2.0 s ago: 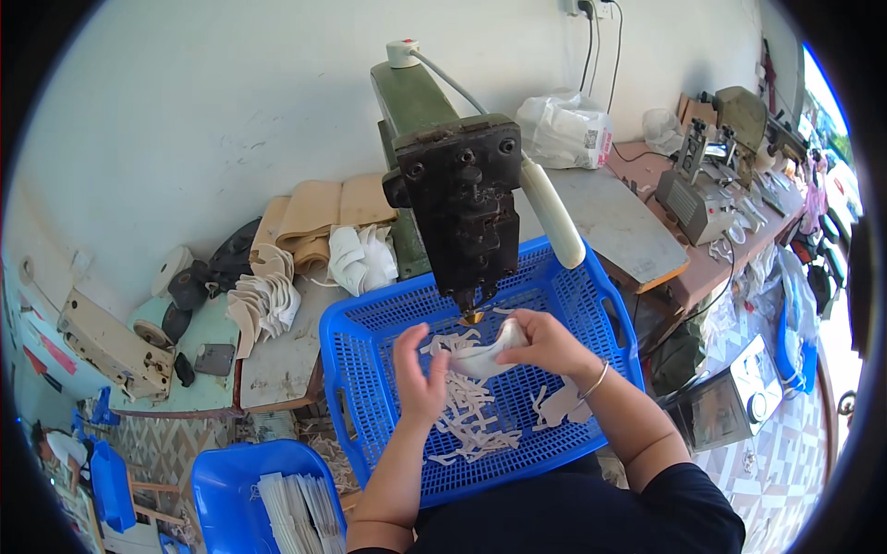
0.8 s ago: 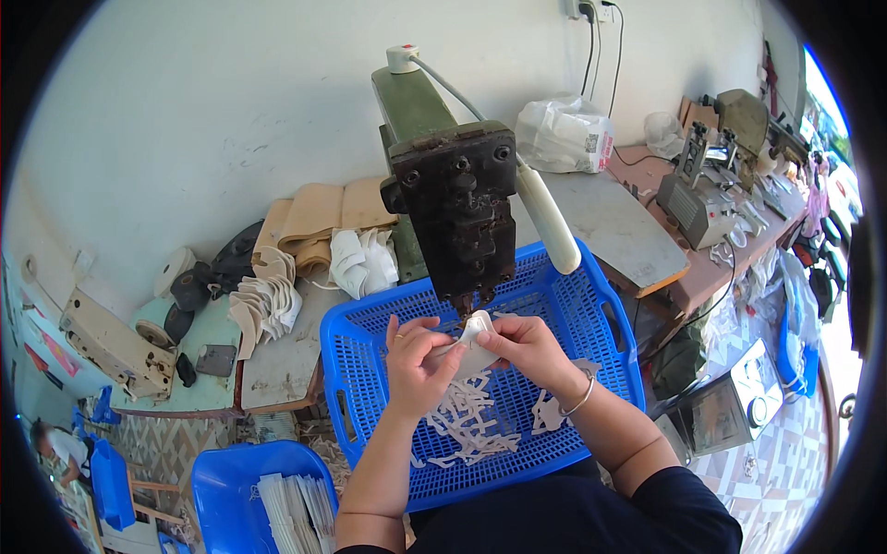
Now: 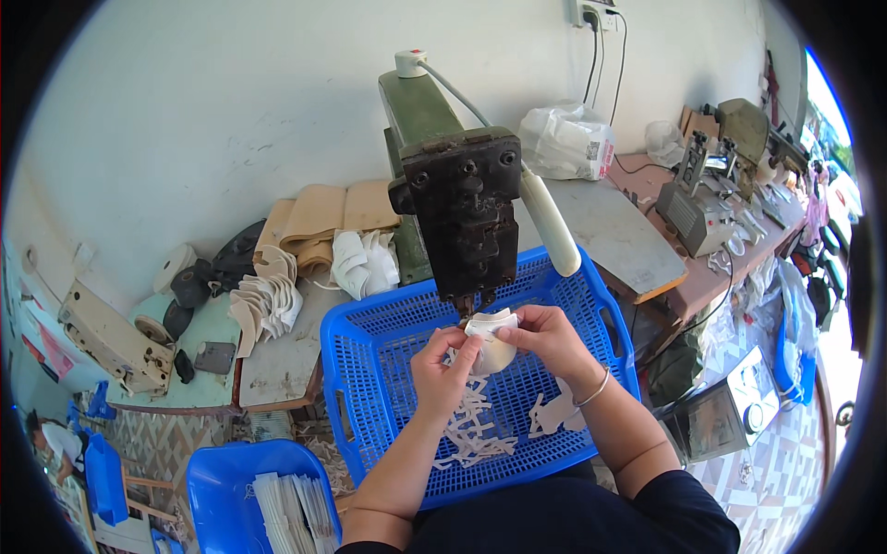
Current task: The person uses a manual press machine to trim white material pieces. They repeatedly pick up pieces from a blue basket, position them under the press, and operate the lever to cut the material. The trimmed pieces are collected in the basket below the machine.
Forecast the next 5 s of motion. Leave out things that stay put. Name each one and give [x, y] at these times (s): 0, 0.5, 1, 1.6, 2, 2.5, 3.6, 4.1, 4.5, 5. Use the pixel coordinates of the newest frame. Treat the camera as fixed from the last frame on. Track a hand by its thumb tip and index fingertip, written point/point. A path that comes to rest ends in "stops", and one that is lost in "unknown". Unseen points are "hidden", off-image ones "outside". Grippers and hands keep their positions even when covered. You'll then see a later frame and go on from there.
white curved material piece: [491, 341] [490, 337] [470, 349] [372, 293] [321, 262] stops
white curved material piece: [557, 411] [557, 411] [557, 411] [559, 410] [499, 366] [485, 396] [493, 366] [492, 341] [488, 335] [462, 339]
left hand: [477, 340]/[473, 344] [468, 341]/[470, 346] [446, 351]/[446, 347] [322, 232]/[313, 232] [474, 364]/[473, 353] [489, 397]/[494, 377] [499, 376]/[487, 369] [481, 343]/[481, 343] [477, 337]/[476, 339] [443, 340]/[444, 336]
right hand: [502, 331]/[497, 328] [494, 317]/[495, 315] [472, 332]/[496, 329] [563, 391]/[558, 381] [528, 358]/[519, 356] [506, 376]/[503, 369] [532, 358]/[537, 335] [511, 344]/[501, 347] [504, 335]/[493, 338] [473, 348]/[466, 348]

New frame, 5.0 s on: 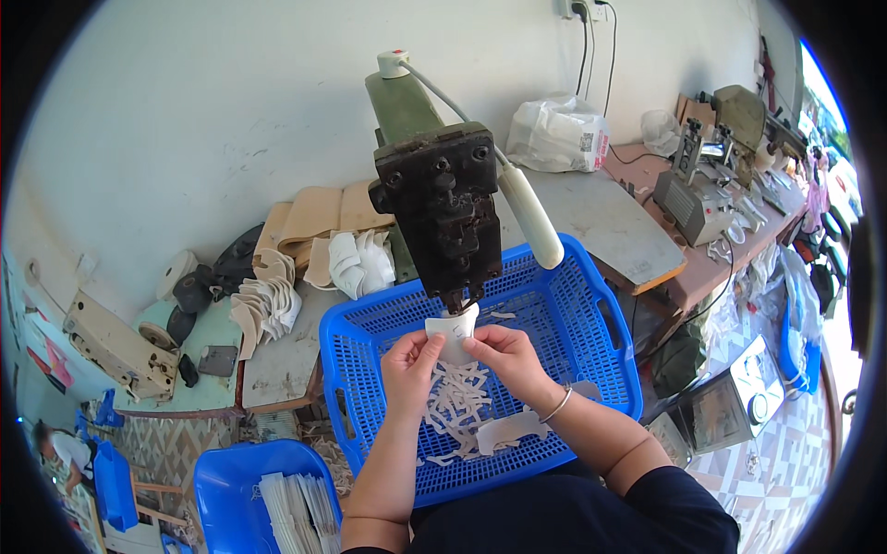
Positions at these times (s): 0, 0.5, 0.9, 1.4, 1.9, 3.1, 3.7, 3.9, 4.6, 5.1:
white curved material piece: [453, 335] [460, 339] [467, 338] [474, 326] [478, 320] [457, 334] [462, 338] [467, 337] [483, 329] [486, 325]
left hand: [438, 336]/[439, 332] [443, 335]/[437, 330] [449, 339]/[445, 340] [462, 344]/[460, 339] [468, 337]/[464, 336] [465, 329]/[443, 327] [465, 333]/[447, 337] [464, 333]/[450, 337] [474, 334]/[468, 340] [480, 330]/[478, 336]
right hand: [467, 344]/[461, 344] [475, 349]/[474, 344] [483, 346]/[484, 337] [494, 329]/[491, 318] [493, 312]/[481, 282] [470, 337]/[452, 341] [472, 340]/[467, 346] [475, 348]/[474, 346] [497, 313]/[494, 308] [500, 306]/[498, 310]

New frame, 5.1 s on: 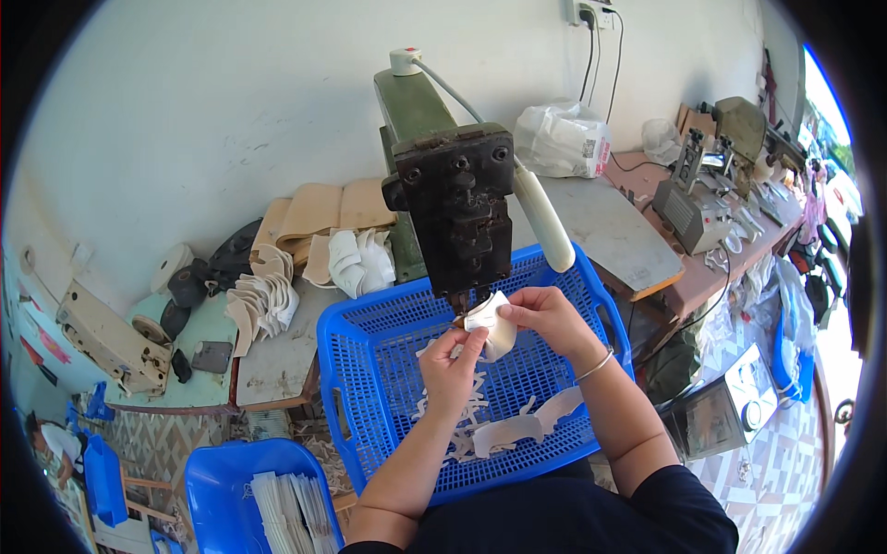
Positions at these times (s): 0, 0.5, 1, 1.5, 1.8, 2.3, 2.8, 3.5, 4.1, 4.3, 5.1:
white curved material piece: [491, 327] [477, 333] [457, 350] [365, 285] [319, 244] [319, 260] stops
white curved material piece: [507, 431] [507, 431] [507, 431] [510, 431] [497, 418] [489, 379] [495, 373] [489, 333] [468, 336] [456, 339] [471, 341]
left hand: [482, 332]/[480, 338] [458, 337]/[461, 343] [444, 357]/[445, 357] [361, 294]/[362, 287] [318, 225]/[310, 225] [479, 390]/[490, 379] [496, 382]/[493, 365] [479, 331]/[473, 338] [453, 333]/[450, 338] [439, 335]/[436, 338] [461, 333]/[455, 334]
right hand: [503, 309]/[500, 313] [487, 321]/[488, 324] [476, 346]/[477, 339] [508, 416]/[508, 400] [514, 410]/[510, 403] [514, 365]/[507, 361] [502, 397]/[502, 375] [504, 335]/[495, 335] [480, 338]/[474, 337] [466, 345]/[462, 343] [479, 350]/[481, 341]

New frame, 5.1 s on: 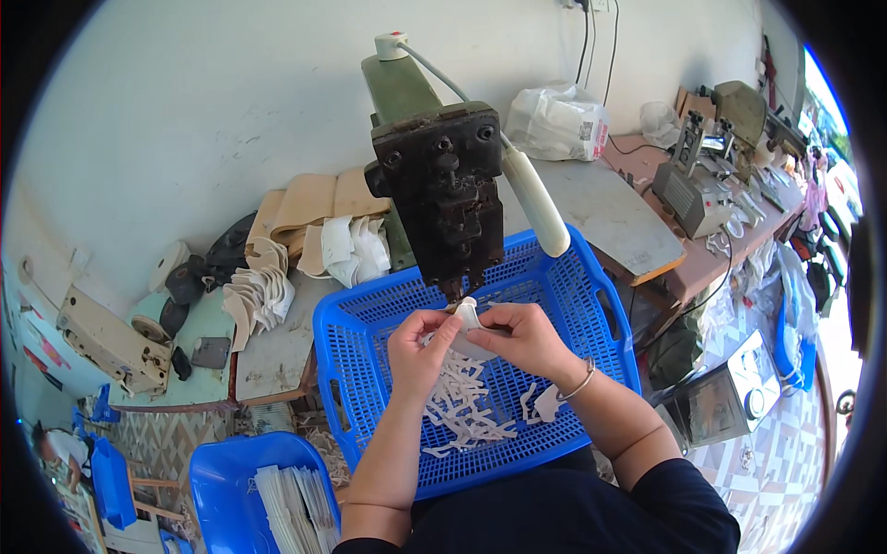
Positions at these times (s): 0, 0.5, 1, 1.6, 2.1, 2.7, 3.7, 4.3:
white curved material piece: [467, 330] [468, 326] [475, 313] [480, 308] [478, 330] [461, 327] [468, 327] [479, 327]
left hand: [456, 321]/[451, 322] [455, 323]/[453, 325] [462, 327]/[460, 328] [473, 324]/[471, 328] [445, 348]/[447, 343] [462, 330]/[445, 328] [461, 329]/[451, 334] [470, 324]/[464, 328]
right hand: [475, 338]/[477, 329] [479, 337]/[481, 323] [488, 320]/[486, 305] [490, 305]/[484, 276] [506, 304]/[498, 268] [466, 339]/[470, 334] [472, 326]/[471, 321] [488, 327]/[485, 332]

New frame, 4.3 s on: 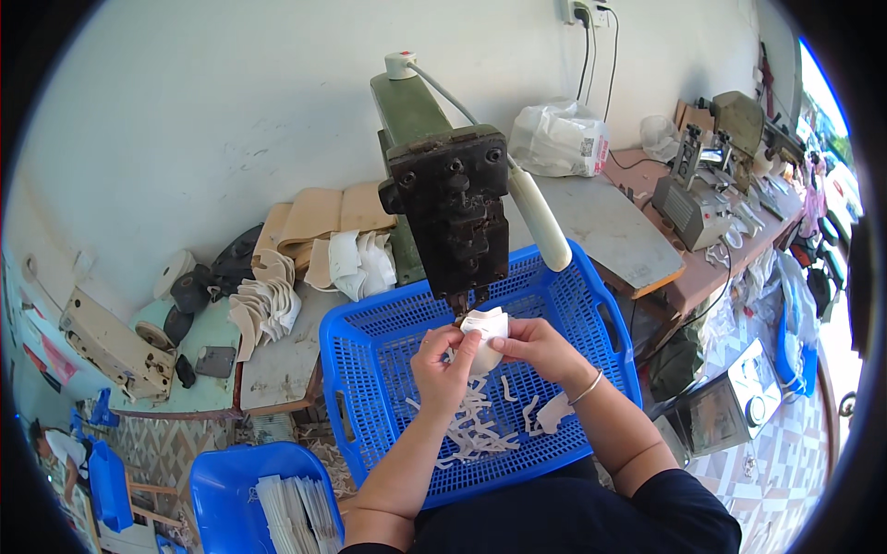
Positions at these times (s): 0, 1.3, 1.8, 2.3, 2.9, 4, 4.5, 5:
white curved material piece: [484, 339] [440, 352] [419, 363] [389, 360] [318, 261] stops
white curved material piece: [553, 411] [553, 411] [553, 411] [553, 411] [530, 403] [486, 369] [496, 342] [494, 338]
left hand: [475, 336]/[469, 340] [435, 365]/[430, 350] [400, 381]/[391, 358] [356, 358]/[359, 336] [352, 260]/[343, 259] [478, 365]/[474, 361] [472, 333]/[470, 346] [464, 334]/[466, 343]
right hand: [492, 339]/[489, 344] [482, 359]/[478, 357] [493, 308]/[492, 315] [493, 331]/[493, 321] [552, 391]/[545, 389] [490, 369]/[490, 350] [498, 338]/[498, 344] [492, 333]/[487, 336]

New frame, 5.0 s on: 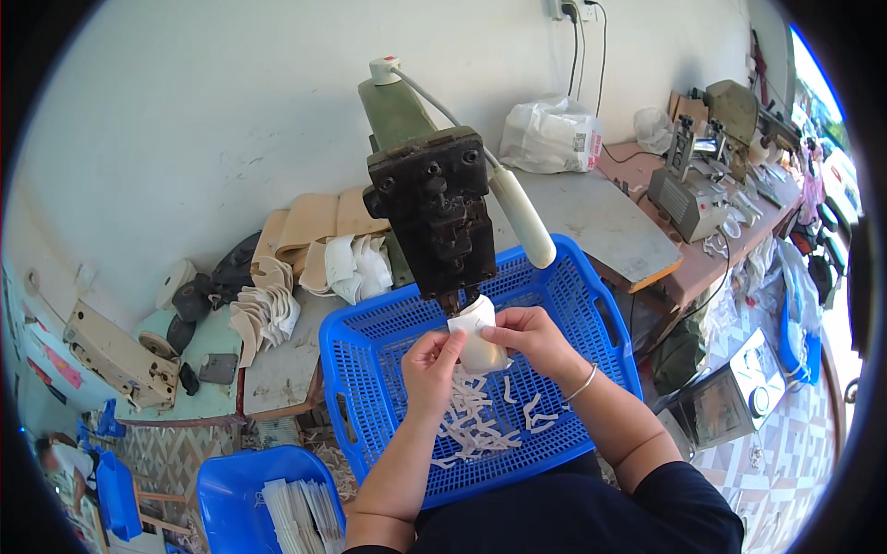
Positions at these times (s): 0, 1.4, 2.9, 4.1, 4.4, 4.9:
white curved material piece: [478, 337] [466, 338] [469, 357] [454, 336] [451, 335] [463, 342]
left hand: [459, 334]/[462, 343] [453, 338]/[451, 336] [427, 372]/[422, 364] [457, 339]/[439, 332] [454, 334]/[438, 327] [462, 342]/[446, 340]
right hand: [487, 332]/[483, 335] [475, 345]/[480, 335] [502, 352]/[497, 342] [466, 348]/[469, 346] [462, 346]/[465, 344] [475, 337]/[474, 341]

